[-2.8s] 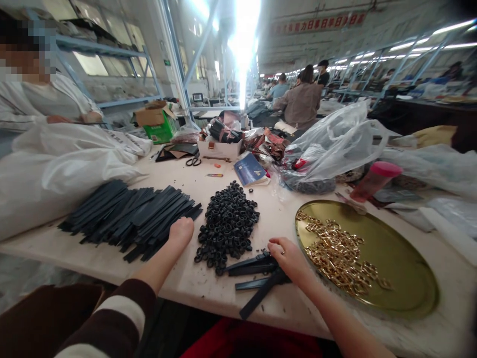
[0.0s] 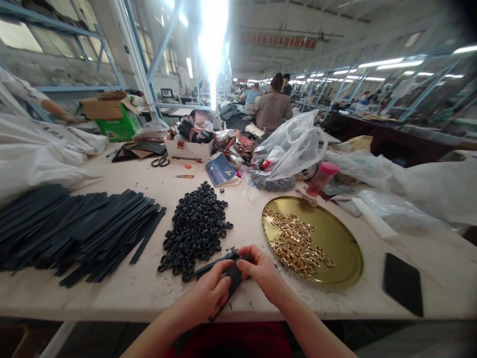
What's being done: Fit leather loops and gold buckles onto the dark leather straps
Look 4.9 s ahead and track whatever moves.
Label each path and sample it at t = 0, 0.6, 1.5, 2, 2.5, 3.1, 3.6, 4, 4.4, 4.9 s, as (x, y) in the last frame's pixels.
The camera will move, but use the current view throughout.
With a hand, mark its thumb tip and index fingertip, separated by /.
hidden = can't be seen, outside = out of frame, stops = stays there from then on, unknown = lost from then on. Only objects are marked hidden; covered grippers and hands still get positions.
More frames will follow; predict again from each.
dark leather strap: (228, 285) (226, 262) (212, 264) (216, 268) (220, 271) (221, 272) (207, 257) (214, 254) (216, 266) (219, 268)
small black leather loop: (238, 265) (230, 258) (216, 260) hidden hidden hidden hidden hidden hidden hidden
gold buckle: hidden (274, 217) (230, 256) (234, 255) (225, 265) (222, 267) hidden hidden hidden (221, 263)
small black leather loop: hidden hidden hidden hidden hidden (226, 227) (227, 223) (228, 239) (227, 255) (227, 262)
left hand: (236, 277)/(239, 269) (232, 258)/(229, 271) (222, 260)/(223, 268) (221, 269)/(222, 283) (228, 273)/(227, 281) (229, 271)/(221, 277) (215, 251)/(215, 256) (222, 247)/(222, 255) (222, 260)/(224, 267) (222, 266)/(225, 259)
right hand: (233, 266)/(235, 257) (271, 216)/(273, 215) (227, 267)/(225, 246) (236, 256)/(237, 249) (231, 262)/(230, 269) (228, 263)/(230, 272) (232, 229)/(232, 230) (230, 240)/(232, 241) (229, 249)/(233, 252) (234, 249)/(228, 258)

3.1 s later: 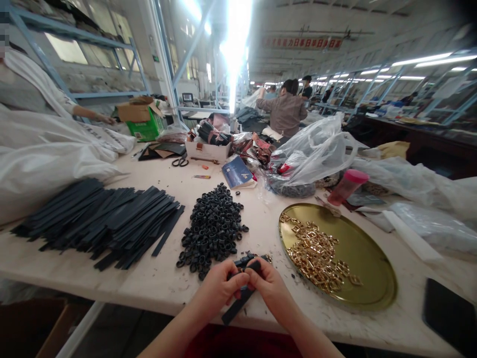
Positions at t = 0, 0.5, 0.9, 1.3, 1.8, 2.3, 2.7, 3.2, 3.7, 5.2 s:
dark leather strap: (240, 273) (224, 253) (232, 255) (232, 270) (237, 272) (237, 275) (238, 283) (236, 312) (244, 310) (236, 271)
gold buckle: (241, 270) hidden hidden hidden (240, 265) (251, 276) (257, 265) (263, 285) (265, 297) hidden
small black leather loop: (245, 229) (244, 225) (247, 241) (247, 258) (248, 264) (250, 276) (247, 275) (251, 290) hidden hidden
left hand: (248, 274)/(239, 279) (233, 252)/(233, 258) (241, 249)/(240, 256) (241, 262)/(243, 269) (241, 268)/(244, 262) (245, 273)/(238, 270) (249, 285)/(254, 270) (252, 309)/(255, 289) (252, 311)/(250, 327) (219, 228)/(215, 233)
right hand: (247, 265)/(249, 276) (249, 231)/(249, 232) (248, 242)/(250, 244) (249, 252)/(251, 255) (254, 253)/(247, 260) (250, 267)/(245, 273) (252, 264)/(260, 270) (253, 287)/(254, 293) (255, 295)/(255, 303) (244, 231)/(240, 230)

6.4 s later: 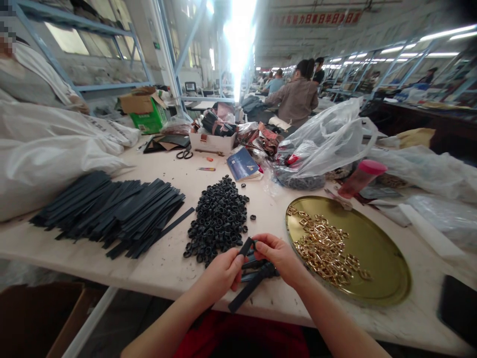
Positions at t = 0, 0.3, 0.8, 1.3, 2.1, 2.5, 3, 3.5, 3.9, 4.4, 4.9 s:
dark leather strap: (236, 265) (239, 265) (245, 256) (238, 255) (243, 254) (238, 257) (242, 263) (243, 265) (240, 263) (245, 259) (226, 248)
small black leather loop: (253, 244) (254, 248) (254, 251) (242, 251) hidden hidden hidden hidden hidden hidden hidden
gold buckle: hidden hidden hidden (290, 214) (259, 243) (254, 254) (263, 254) (251, 258) (251, 251) hidden hidden
left hand: (244, 257)/(246, 270) (245, 259)/(246, 273) (247, 256)/(249, 249) (244, 250)/(241, 262) (257, 247)/(256, 250) (249, 253)/(249, 258) (249, 262)/(252, 272) (251, 266)/(251, 274) (254, 254)/(251, 262) (254, 255)/(244, 263) (238, 239)/(237, 245)
right hand: (257, 242)/(254, 239) (257, 247)/(254, 244) (250, 257)/(255, 232) (287, 215)/(288, 213) (256, 242)/(255, 245) (253, 259)/(254, 254) (263, 249)/(263, 245) (256, 258)/(255, 255) (257, 247)/(255, 253) (252, 251)/(254, 257) (249, 215)/(251, 216)

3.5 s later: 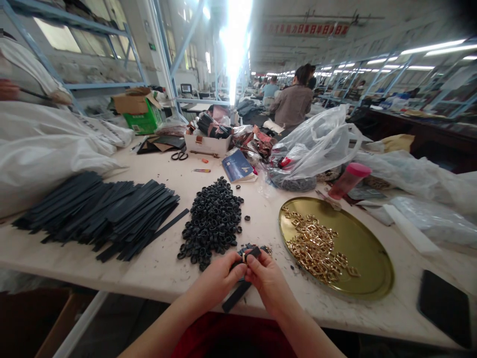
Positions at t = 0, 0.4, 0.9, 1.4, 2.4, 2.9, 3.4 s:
dark leather strap: (236, 265) (233, 262) (238, 258) (220, 249) (235, 256) (238, 258) (239, 263)
gold buckle: (244, 258) (245, 250) hidden hidden (241, 246) (245, 255) (248, 259)
small black leather loop: (247, 218) (247, 218) (247, 218) (245, 219) (246, 246) (246, 256) (246, 258)
left hand: (244, 265)/(244, 273) (248, 253)/(245, 261) (247, 254)/(237, 263) (232, 239)/(231, 245) (243, 252)/(244, 245) (245, 254)/(240, 257) (247, 261)/(248, 259)
right hand: (249, 257)/(249, 254) (250, 246)/(248, 252) (246, 250)/(248, 256) (243, 216)/(245, 217) (251, 241)/(248, 244) (249, 250)/(250, 256) (247, 248)/(248, 250)

